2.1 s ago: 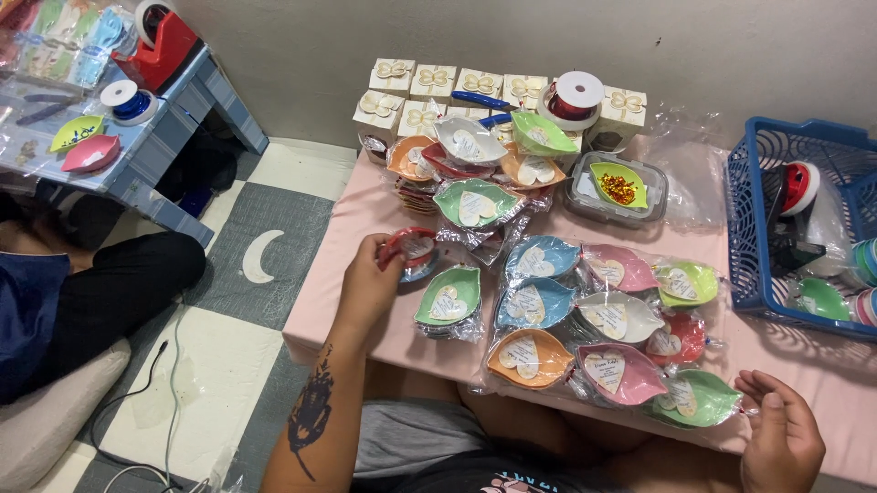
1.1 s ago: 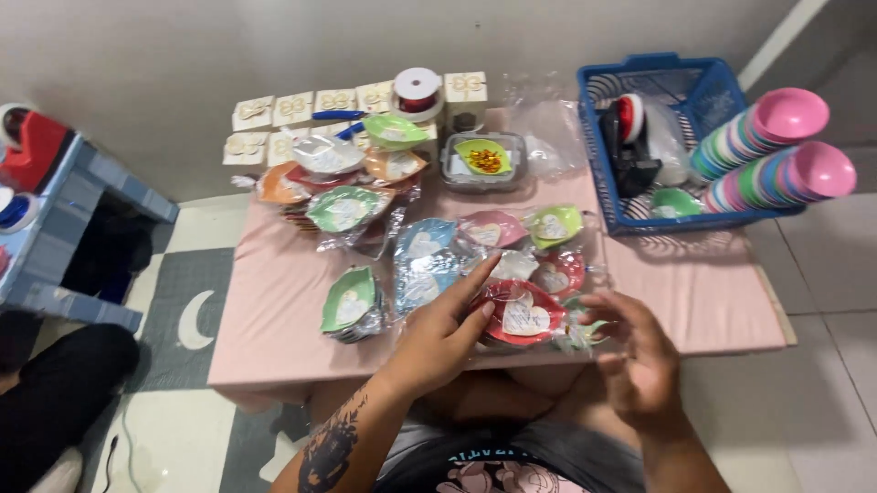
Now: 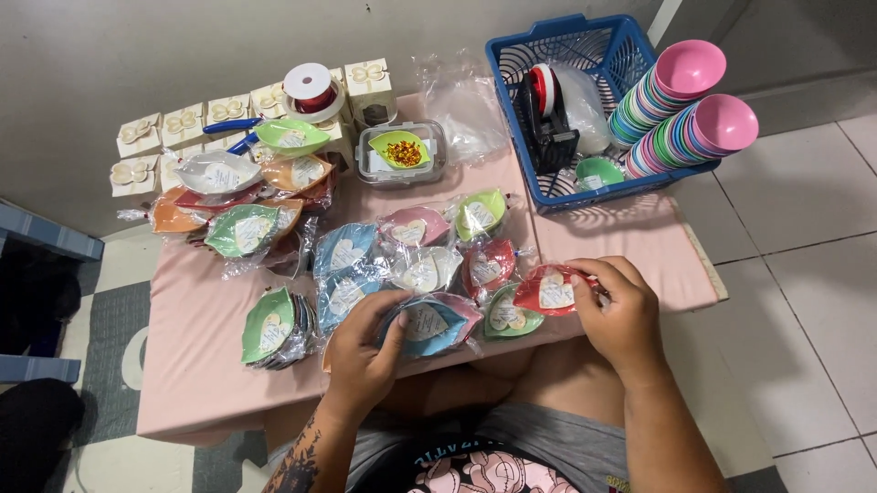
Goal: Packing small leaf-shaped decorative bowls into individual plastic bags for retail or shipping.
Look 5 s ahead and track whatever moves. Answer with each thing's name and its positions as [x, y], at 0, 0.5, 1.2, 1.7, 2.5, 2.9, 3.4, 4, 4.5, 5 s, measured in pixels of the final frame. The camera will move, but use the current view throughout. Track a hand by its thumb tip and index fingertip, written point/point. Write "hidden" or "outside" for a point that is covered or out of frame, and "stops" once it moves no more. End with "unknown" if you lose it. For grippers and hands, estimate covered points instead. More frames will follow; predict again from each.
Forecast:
red leaf bowl in plastic bag: [554, 290] [514, 314] [520, 308] stops
blue leaf bowl in plastic bag: [426, 325] [421, 325] [458, 315] [578, 256] [570, 248] [580, 232] [579, 244] [508, 250] [500, 256] [491, 262]
left hand: [408, 319]/[410, 296] [404, 320]/[406, 296] [437, 326]/[440, 285] [489, 270]/[490, 226] [474, 245]/[480, 201] [485, 284]/[482, 242] [495, 281]/[497, 244] [496, 282]/[504, 238] [460, 290]/[470, 252] [469, 296]/[470, 269]
right hand: [580, 283]/[572, 265] [530, 294]/[521, 282] [531, 334]/[535, 281] [616, 266]/[612, 249] [609, 251]/[607, 236] [621, 238]/[620, 222] [616, 246]/[615, 229] [544, 239]/[536, 222] [533, 250]/[527, 234] [524, 254]/[517, 241]

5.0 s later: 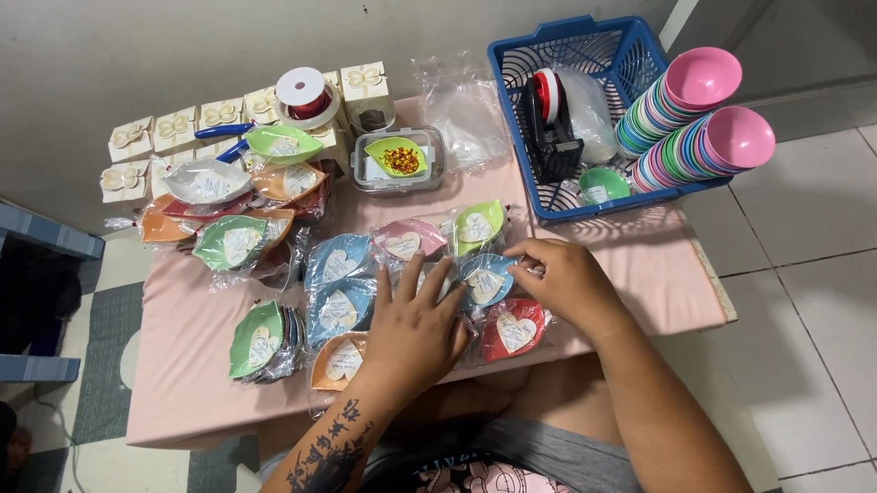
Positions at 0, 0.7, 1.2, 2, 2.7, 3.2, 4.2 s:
left hand: [458, 319]/[460, 289] [444, 322]/[428, 265] [450, 323]/[439, 266] [463, 229]/[461, 190] [472, 206]/[474, 206] [471, 209]/[474, 209] [487, 312]/[473, 251]
right hand: [518, 274]/[511, 259] [486, 351]/[474, 284] [483, 264]/[486, 228] [500, 244]/[513, 203] [490, 244]/[498, 200] [500, 241]/[500, 201] [515, 267]/[518, 227]

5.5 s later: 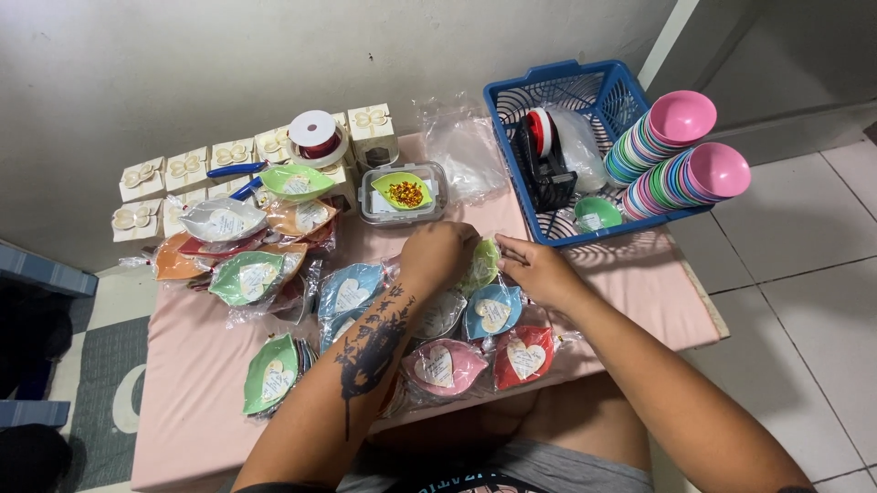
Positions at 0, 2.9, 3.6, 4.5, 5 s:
yellow-green leaf bowl in plastic bag: [481, 263] [465, 272] [475, 263] stops
light green leaf bowl in plastic bag: [295, 181] [493, 229] [526, 264] [526, 232] [509, 237]
left hand: [470, 241]/[474, 241] outside [470, 237]/[483, 231] [480, 241]/[486, 238] [483, 234]/[488, 232]
right hand: [501, 266]/[497, 237] [523, 216]/[504, 191] [541, 231]/[530, 237] [544, 204]/[532, 207] [510, 212]/[510, 202]

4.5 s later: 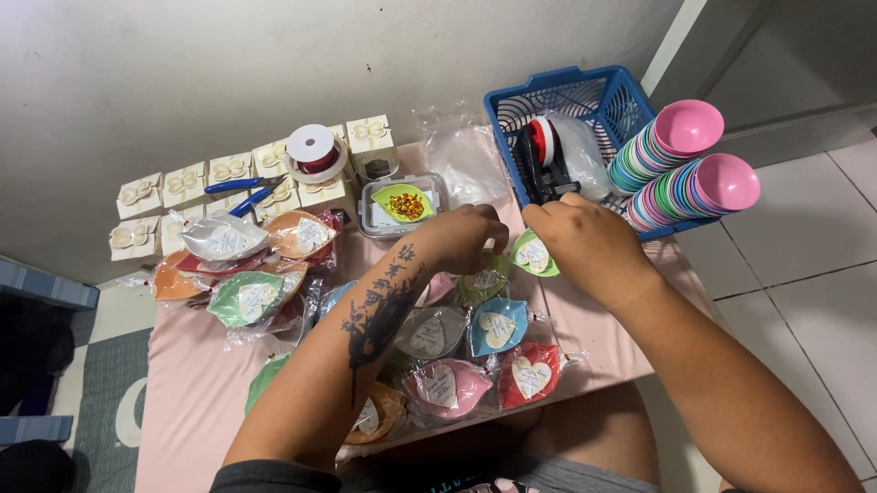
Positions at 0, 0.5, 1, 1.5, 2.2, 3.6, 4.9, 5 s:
light green leaf bowl in plastic bag: [536, 253] [518, 258] [500, 270] [496, 275] [480, 282] stops
left hand: [488, 259]/[494, 256] [491, 252]/[496, 251] [480, 251]/[482, 248] [477, 253]/[481, 249] [490, 245]/[491, 243] [483, 384]/[463, 316] [403, 436]/[405, 398] [372, 445]/[369, 415]
right hand: [553, 223]/[542, 227] [519, 231]/[519, 220] [508, 230]/[500, 216] [521, 277]/[535, 258] [508, 271]/[511, 254] [562, 369]/[559, 338] [510, 311]/[506, 288] [472, 308]/[460, 285]

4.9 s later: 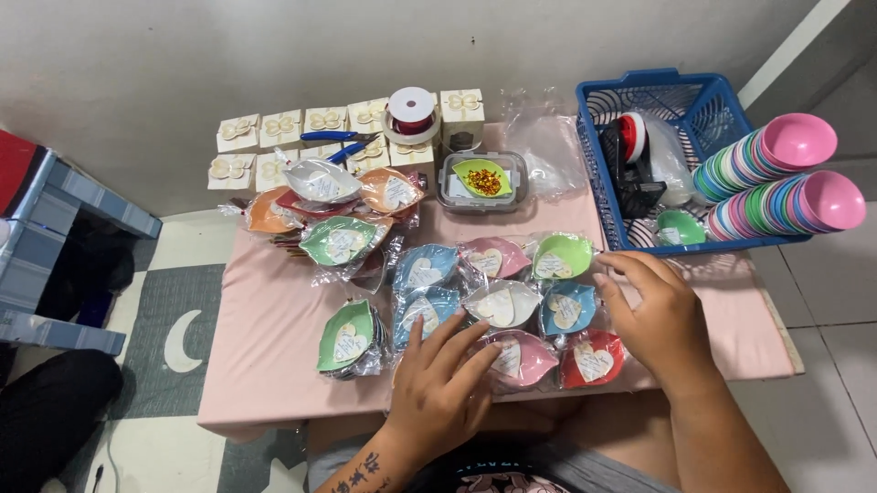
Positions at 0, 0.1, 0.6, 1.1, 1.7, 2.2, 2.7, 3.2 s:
orange leaf bowl in plastic bag: [391, 190] [391, 190] [391, 193] [412, 184] [480, 268] [447, 279] [440, 261] [641, 274]
left hand: [486, 381]/[496, 345] [458, 383]/[461, 354] [270, 341]/[278, 324] [289, 329]/[298, 316] [297, 326]/[305, 315] [298, 326]/[307, 315] [298, 327]/[308, 315] [338, 389]/[354, 374]
right hand: [604, 283]/[604, 260] [568, 274]/[559, 249] [426, 196]/[432, 195] [445, 180]/[448, 179] [482, 227]/[469, 226] [456, 291]/[483, 251] [472, 286]/[469, 280] [671, 292]/[695, 295]

